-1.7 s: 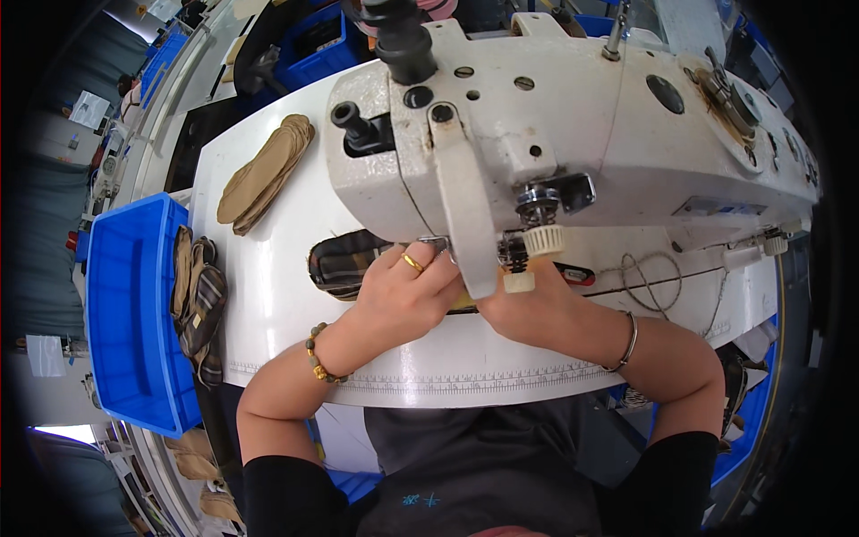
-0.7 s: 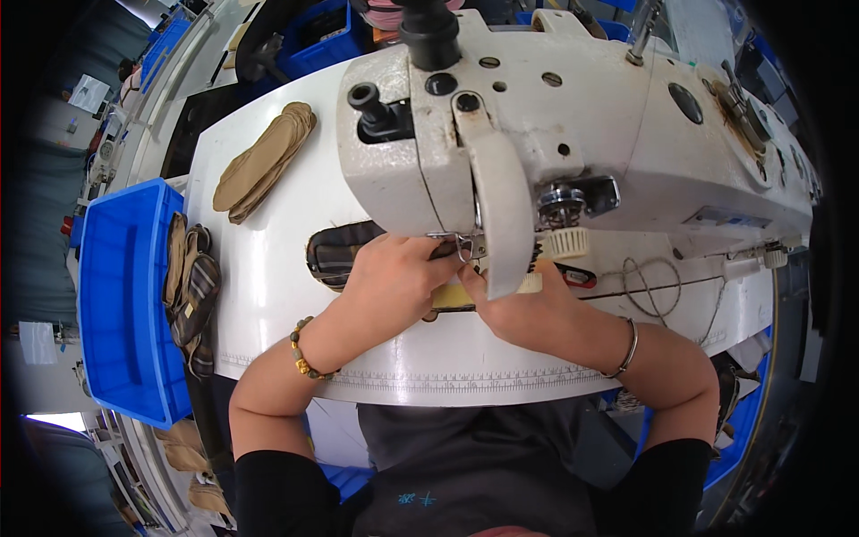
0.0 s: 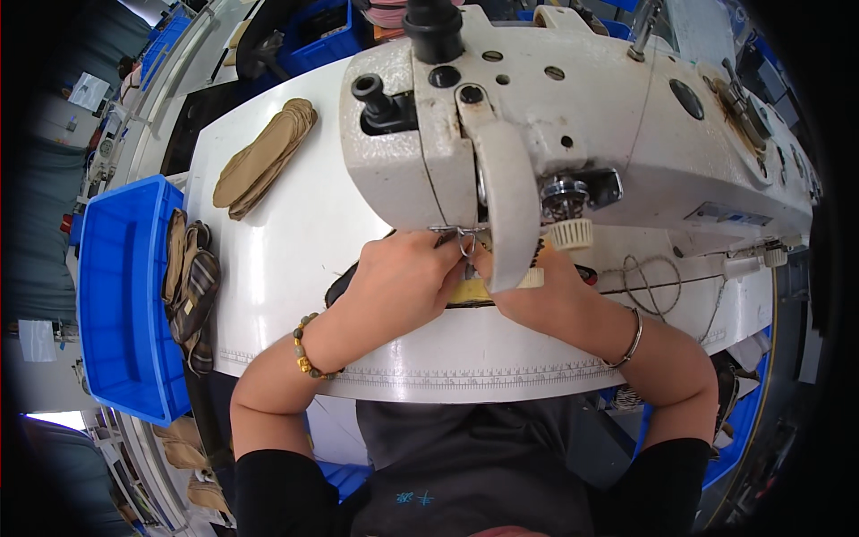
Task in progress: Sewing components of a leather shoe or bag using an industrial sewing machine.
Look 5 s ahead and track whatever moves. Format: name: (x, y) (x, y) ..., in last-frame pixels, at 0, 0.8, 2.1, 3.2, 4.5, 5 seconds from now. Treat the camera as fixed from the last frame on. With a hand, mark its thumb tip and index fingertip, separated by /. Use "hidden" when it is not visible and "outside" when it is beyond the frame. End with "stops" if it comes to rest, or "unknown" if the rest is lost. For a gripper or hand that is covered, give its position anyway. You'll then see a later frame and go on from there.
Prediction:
plaid zip pouch with tan lining: (396, 275) (413, 315) (443, 305) (431, 306) (441, 288) (442, 282)
left hand: (455, 268)/(466, 245) (448, 275)/(456, 248) (431, 266)/(439, 252) (436, 272)/(452, 257) (438, 306)/(460, 284) (445, 288)/(466, 269)
right hand: (480, 271)/(474, 263) (483, 272)/(473, 260) (481, 329)/(489, 328) (470, 312)/(465, 291) (484, 336)/(483, 315) (483, 326)/(485, 308)

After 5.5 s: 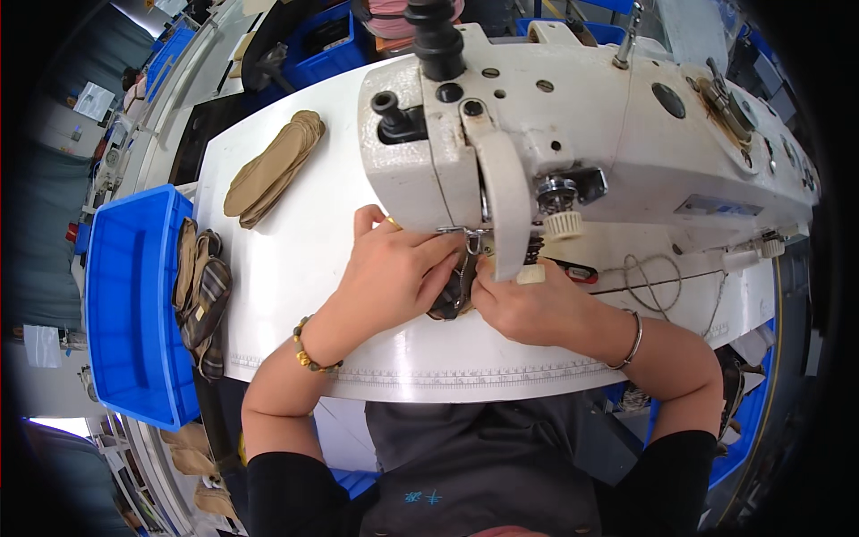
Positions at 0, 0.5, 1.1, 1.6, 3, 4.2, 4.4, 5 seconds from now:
plaid zip pouch with tan lining: (450, 266) (438, 264) (437, 262) (436, 254) (421, 238) (391, 231) (392, 231) (394, 208)
left hand: (446, 269)/(451, 258) (444, 314)/(454, 292) (452, 311)/(466, 297) (463, 308)/(471, 300) (437, 267)/(461, 256) (444, 259)/(463, 243) (449, 271)/(457, 247) (439, 265)/(451, 251)
right hand: (495, 296)/(491, 284) (484, 318)/(485, 306) (489, 330)/(489, 318) (488, 343)/(487, 322) (489, 303)/(471, 276) (503, 280)/(490, 267) (496, 277)/(487, 267) (487, 262)/(501, 263)

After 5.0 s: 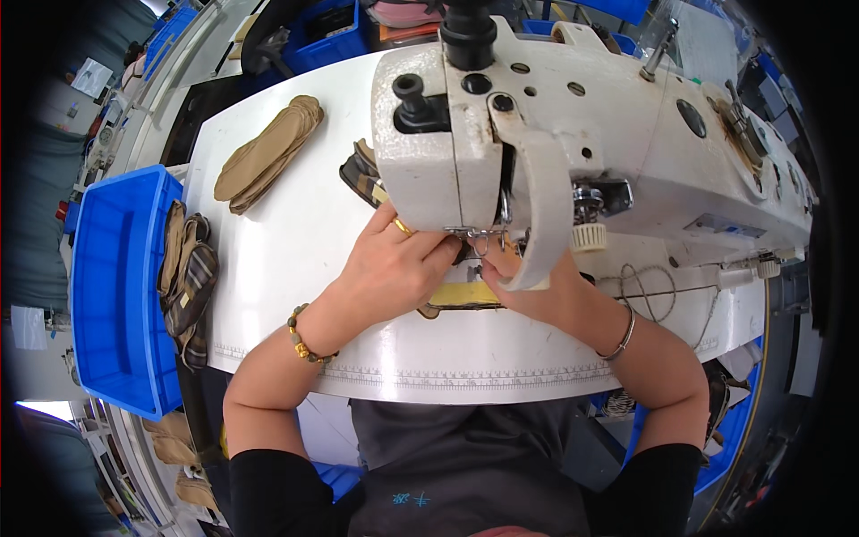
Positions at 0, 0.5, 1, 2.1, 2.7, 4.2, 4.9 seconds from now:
plaid zip pouch with tan lining: (392, 201) (394, 205) (395, 203) (384, 226) (374, 237) (593, 367) hidden
left hand: (435, 263)/(448, 248) (436, 259)/(448, 245) (440, 262)/(450, 252) (441, 263)/(442, 254) (437, 267)/(452, 250) (431, 390)/(427, 367) (283, 172)/(283, 162)
right hand: (482, 262)/(497, 263) (480, 260)/(480, 251) (489, 263)/(480, 254) (484, 266)/(487, 267) (497, 272)/(502, 267) (651, 401)/(644, 386) (602, 351)/(602, 336)

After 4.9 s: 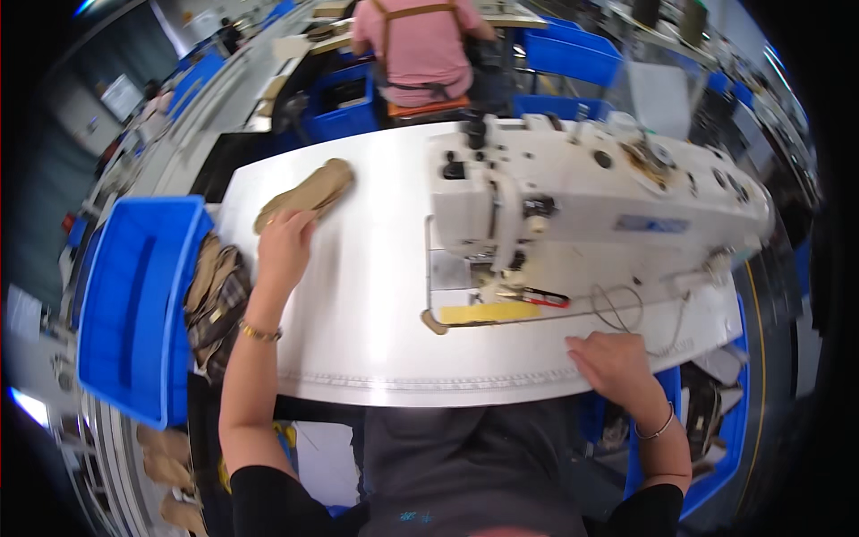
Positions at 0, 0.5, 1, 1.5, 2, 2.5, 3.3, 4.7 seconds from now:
tan oval fabric panel: (306, 196) (296, 202) (401, 304) stops
second plaid zip pouch: (205, 275) (205, 275) (205, 275) (206, 276) (243, 240) (377, 317) (434, 382) (416, 399)
left hand: (312, 223)/(312, 215) (304, 224)/(297, 220) (347, 291)/(339, 283) (200, 277)/(201, 275) (226, 271)/(238, 243) (317, 318)/(395, 301) (422, 339)/(420, 365) (409, 375)/(398, 378)
right hand: (580, 357)/(577, 344) (479, 351)/(466, 344) (462, 370)/(442, 327) (461, 366)/(444, 323) (456, 375)/(440, 343) (471, 339)/(456, 336) (459, 373)/(465, 377) (452, 380)/(452, 364)

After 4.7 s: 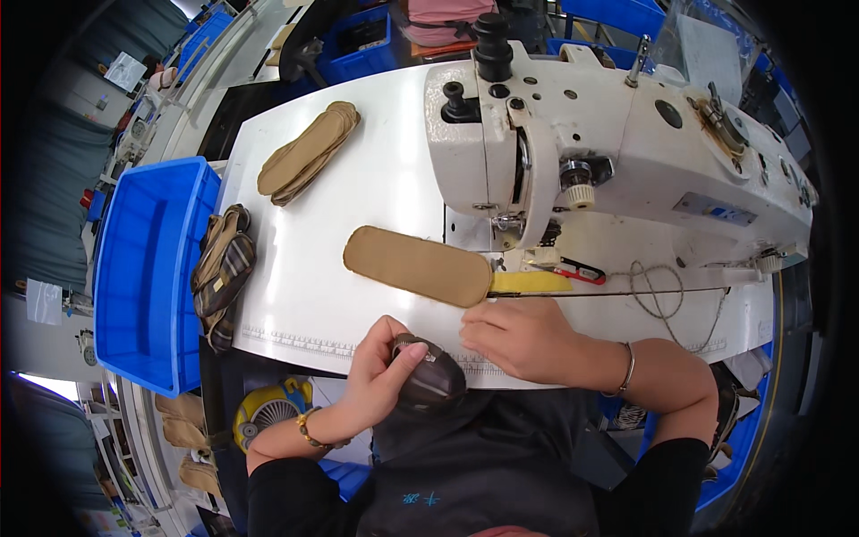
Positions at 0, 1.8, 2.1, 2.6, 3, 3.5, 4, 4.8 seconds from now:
tan oval fabric panel: (417, 266) (412, 253) (410, 260) (413, 258) (415, 257) (417, 257) (421, 235) (418, 232)
second plaid zip pouch: (427, 376) (411, 266) (409, 273) (412, 272) (414, 272) (417, 272) (426, 245) (422, 239)
left hand: (422, 348)/(410, 349) (484, 249)/(473, 245) (478, 253)/(472, 245) (480, 255)/(476, 246) (480, 257)/(477, 247) (478, 257)/(475, 249) (472, 208)/(481, 194) (472, 208)/(481, 185)
right hand: (470, 356)/(472, 338) (496, 297)/(486, 275) (503, 308)/(490, 282) (503, 308)/(495, 291) (504, 314)/(492, 290) (506, 315)/(493, 286) (518, 274)/(504, 246) (520, 271)/(505, 242)

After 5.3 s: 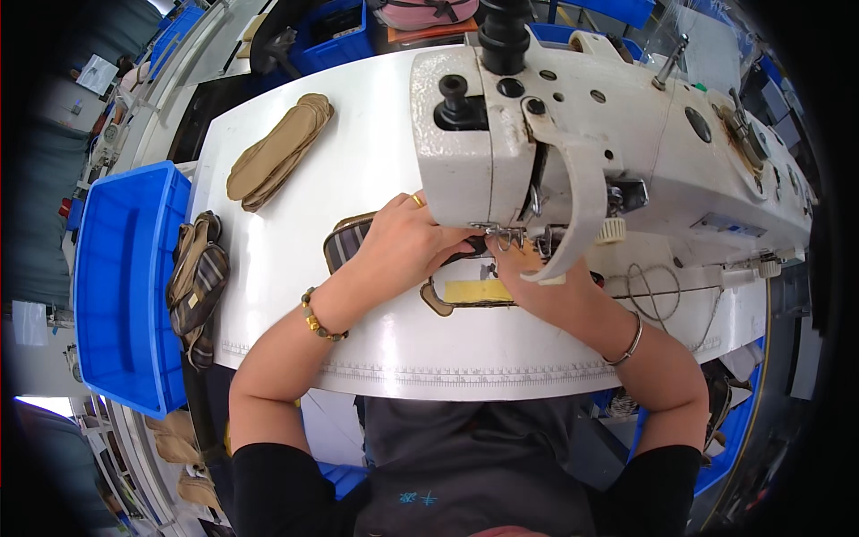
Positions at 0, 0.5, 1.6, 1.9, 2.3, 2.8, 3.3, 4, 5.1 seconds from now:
second plaid zip pouch: (403, 244) (404, 243) (401, 246) (399, 241) (399, 242) (398, 242) (397, 252) (407, 266) (426, 309)
left hand: (464, 255)/(476, 229) (465, 252)/(468, 233) (460, 246)/(464, 215) (455, 253)/(459, 238) (455, 252)/(464, 220) (463, 256)/(465, 234) (465, 244)/(471, 225) (466, 239)/(474, 215) (465, 238)/(462, 216)
right hand: (496, 250)/(496, 251) (503, 281)/(489, 259) (497, 277)/(480, 260) (494, 283)/(475, 253) (497, 281)/(477, 254) (500, 272)/(488, 255) (506, 281)/(494, 258) (500, 279)/(486, 257) (488, 298)/(478, 280)

